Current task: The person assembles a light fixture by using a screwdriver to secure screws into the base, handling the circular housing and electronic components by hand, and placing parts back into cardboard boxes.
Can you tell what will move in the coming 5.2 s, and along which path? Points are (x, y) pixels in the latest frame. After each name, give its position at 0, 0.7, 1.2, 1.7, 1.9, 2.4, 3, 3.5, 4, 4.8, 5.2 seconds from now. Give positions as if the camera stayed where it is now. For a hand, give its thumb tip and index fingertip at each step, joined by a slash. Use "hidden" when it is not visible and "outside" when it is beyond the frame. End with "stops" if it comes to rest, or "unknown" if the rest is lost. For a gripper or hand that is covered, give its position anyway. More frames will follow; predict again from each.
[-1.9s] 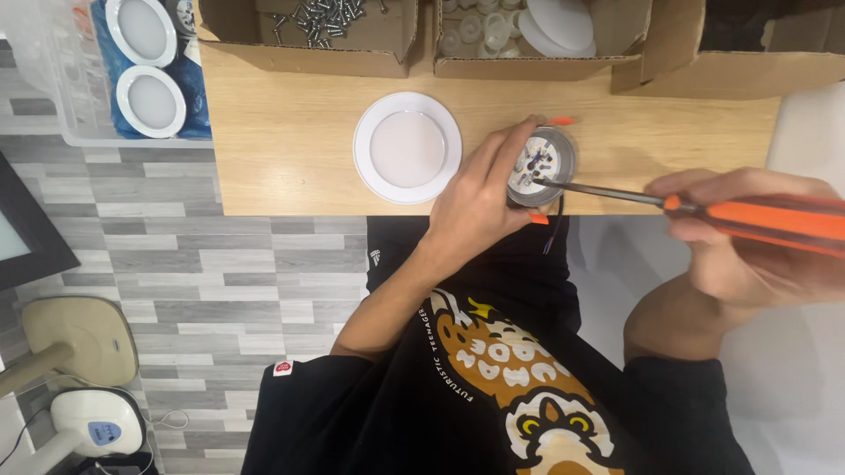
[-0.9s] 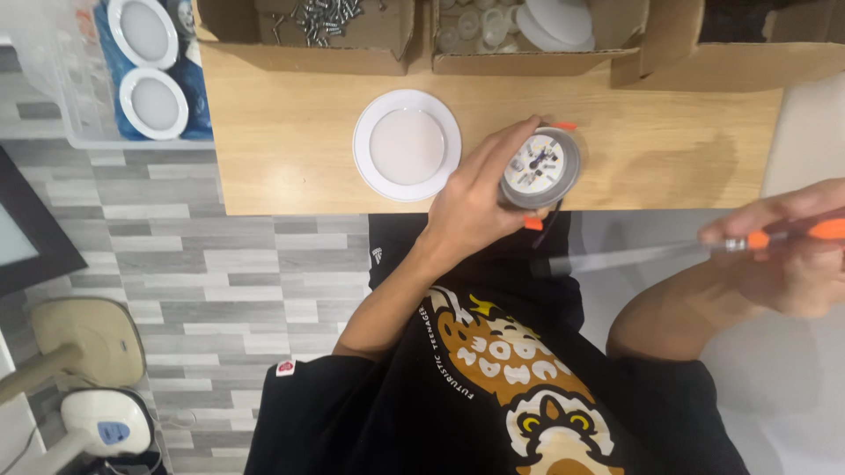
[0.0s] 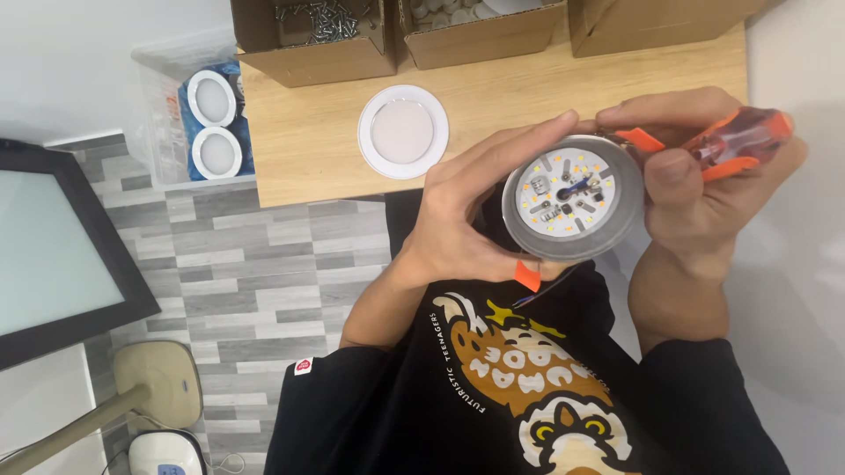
orange-handled screwdriver: (726, 148) (799, 196) (805, 183) (792, 139) (766, 146) (718, 195) (648, 189) (834, 159) (758, 82) (675, 76) (642, 97)
finned LED housing with orange clips: (572, 197) (606, 203) (599, 213) (594, 215) (586, 200) (576, 156) (530, 149) (529, 134) (536, 126) (536, 127) (529, 123)
left hand: (573, 266)/(562, 120) (585, 331)/(560, 119) (533, 260)/(570, 135) (513, 262)/(567, 140) (518, 257)/(555, 137) (535, 209)/(532, 129) (530, 192)/(512, 142) (536, 169)/(516, 148) (545, 163)/(535, 134) (546, 163)/(536, 138) (544, 161)/(524, 131)
right hand: (662, 147)/(615, 125) (739, 146)/(682, 133) (755, 137)/(681, 172) (739, 113)/(692, 157) (719, 118)/(680, 139) (650, 177)/(662, 139) (586, 196)/(596, 152) (725, 139)/(838, 177) (829, 46)/(788, 48) (786, 59)/(667, 64) (671, 119)/(650, 60)

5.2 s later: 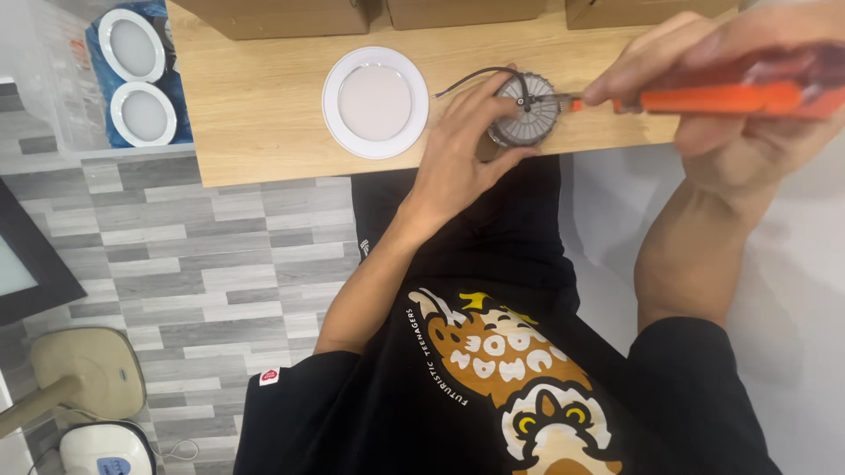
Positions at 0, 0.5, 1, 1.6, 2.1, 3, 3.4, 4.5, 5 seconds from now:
orange-handled screwdriver: (680, 99) (695, 47) (683, 80) (695, 63) (671, 69) (620, 39) (629, 41) (620, 86) (604, 79)
finned LED housing with orange clips: (523, 110) (524, 111) (522, 106) (522, 108) (520, 109) (525, 108) (530, 105) (532, 121) (509, 98)
left hand: (536, 151)/(517, 118) (534, 154)/(502, 121) (534, 148)/(500, 119) (533, 150)/(491, 117) (535, 149)/(491, 120) (536, 149)/(498, 118) (536, 148)/(494, 117) (528, 170)/(483, 138) (497, 139)/(465, 107)
right hand: (716, 129)/(691, 55) (752, 38)/(699, 70) (780, 68)/(793, 18) (682, 57)/(692, 42) (656, 64)/(674, 47) (590, 110)/(623, 51) (611, 68)/(639, 55) (536, 111)/(603, 91) (511, 99)/(588, 84)

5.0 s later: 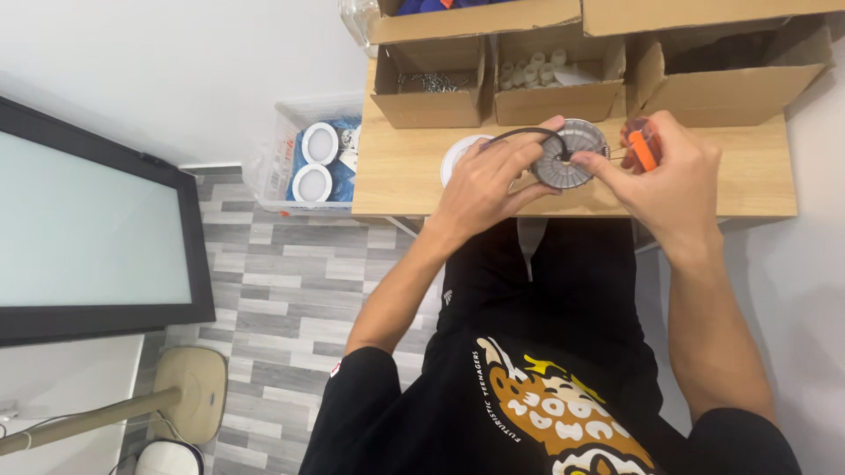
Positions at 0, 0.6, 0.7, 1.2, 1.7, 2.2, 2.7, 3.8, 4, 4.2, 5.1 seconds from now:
orange-handled screwdriver: (642, 148) (630, 189) (637, 179) (673, 163) (660, 156) (667, 164) stops
finned LED housing with orange clips: (569, 154) outside outside hidden hidden hidden hidden outside stops
white trim ring with chrome edge: (465, 161) (465, 161) (465, 161) (465, 161) (486, 169) (590, 193) (612, 215) (666, 10) outside outside outside
frosted diffuser disc: (465, 161) (465, 161) (465, 161) (465, 161) (486, 169) (584, 199) (579, 183) hidden hidden hidden (528, 92)
left hand: (561, 185)/(537, 157) outside outside (513, 64)/(515, 44) (508, 187)/(491, 149) (597, 233)/(600, 195) (564, 203)/(602, 169) (603, 41)/outside outside outside outside
right hand: (572, 158)/(630, 151) (611, 163)/(640, 166) (624, 164)/(650, 167) (649, 156)/(652, 145) (638, 153)/(644, 137) (614, 180)/(588, 166) (675, 194)/(605, 195) (730, 22)/(698, 24) outside outside outside

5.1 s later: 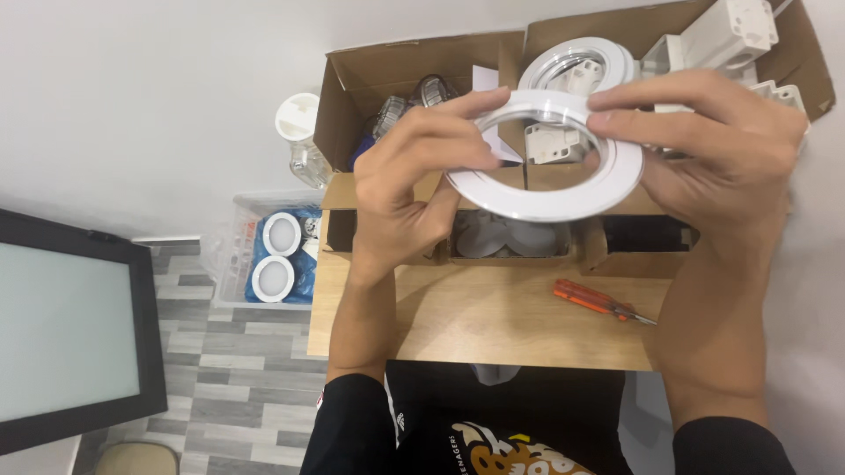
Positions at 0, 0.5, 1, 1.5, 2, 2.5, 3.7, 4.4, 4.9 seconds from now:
white trim ring with chrome edge: (543, 156) (559, 126) (555, 67) (574, 73) (558, 108) stops
white round light cover with diffuser: (272, 278) (272, 278) (272, 278) (272, 278) (272, 278) (272, 278) (264, 265) (192, 293) (410, 320)
dark gray LED housing with white connector: hidden hidden hidden hidden hidden hidden hidden (218, 282) (433, 313)
left hand: (462, 149)/(494, 157) (474, 128)/(488, 118) (471, 101)/(454, 89) (431, 166)/(388, 132) (159, 208)/(171, 184) (262, 209)/(232, 204) (293, 264)/(251, 247) (238, 325)/(169, 256) (458, 398)/(390, 271)
right hand: (588, 123)/(595, 123) (625, 83)/(616, 89) (628, 45)/(618, 60) (650, 64)/(621, 66) (546, 112)/(537, 115) (366, 389)/(349, 359) (365, 358)/(342, 334) (354, 371)/(328, 332) (447, 365)/(417, 263)

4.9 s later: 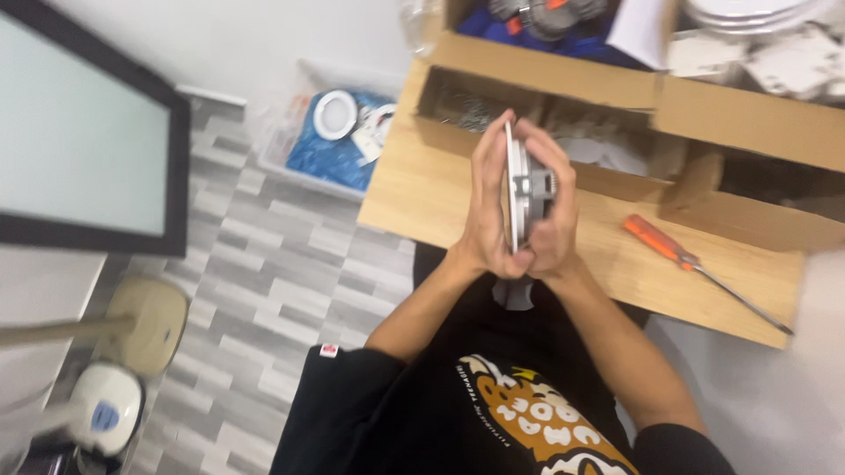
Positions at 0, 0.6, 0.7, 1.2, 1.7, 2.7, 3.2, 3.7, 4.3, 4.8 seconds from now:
orange-handled screwdriver: (688, 261) (688, 261) (688, 261) (688, 261) (688, 261) (688, 261) (707, 295) (771, 368) (727, 329) (711, 342)
white round light cover with diffuser: (512, 187) (573, 212) (562, 210) (490, 216) (468, 213) (458, 210) stops
dark gray LED housing with white connector: (535, 189) (583, 211) (574, 208) (534, 219) (576, 239) (583, 262) (578, 247) stops
left hand: (531, 276)/(503, 136) (566, 294)/(557, 182) (558, 288)/(542, 178) (459, 250)/(478, 171) (419, 201)/(450, 192) (603, 299)/(586, 212) (595, 289)/(574, 211) (589, 288)/(571, 213) stops
right hand: (539, 238)/(529, 138) (587, 218)/(576, 174) (571, 216)/(564, 173) (527, 236)/(523, 183) (612, 237)/(574, 206) (646, 249)/(606, 236) (676, 271)/(693, 262) (817, 378)/(785, 358) (751, 321)/(760, 311) (743, 333)/(732, 302)

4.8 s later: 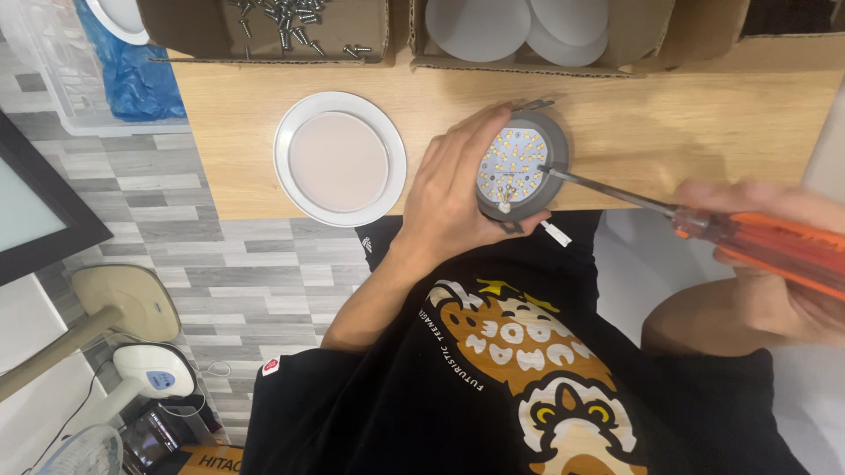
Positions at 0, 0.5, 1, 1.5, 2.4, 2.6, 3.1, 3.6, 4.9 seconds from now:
orange-handled screwdriver: (713, 227) (717, 222) (719, 211) (742, 153) (717, 168) (707, 173) (702, 148) (712, 135) (675, 181)
right hand: (765, 242)/(753, 193) (741, 236)/(729, 200) (731, 217)/(750, 198) (801, 184)/(793, 123) (765, 192)/(754, 132) (717, 194)/(719, 142) (690, 149)/(729, 121) (698, 148)/(718, 116) (712, 228)/(689, 132)

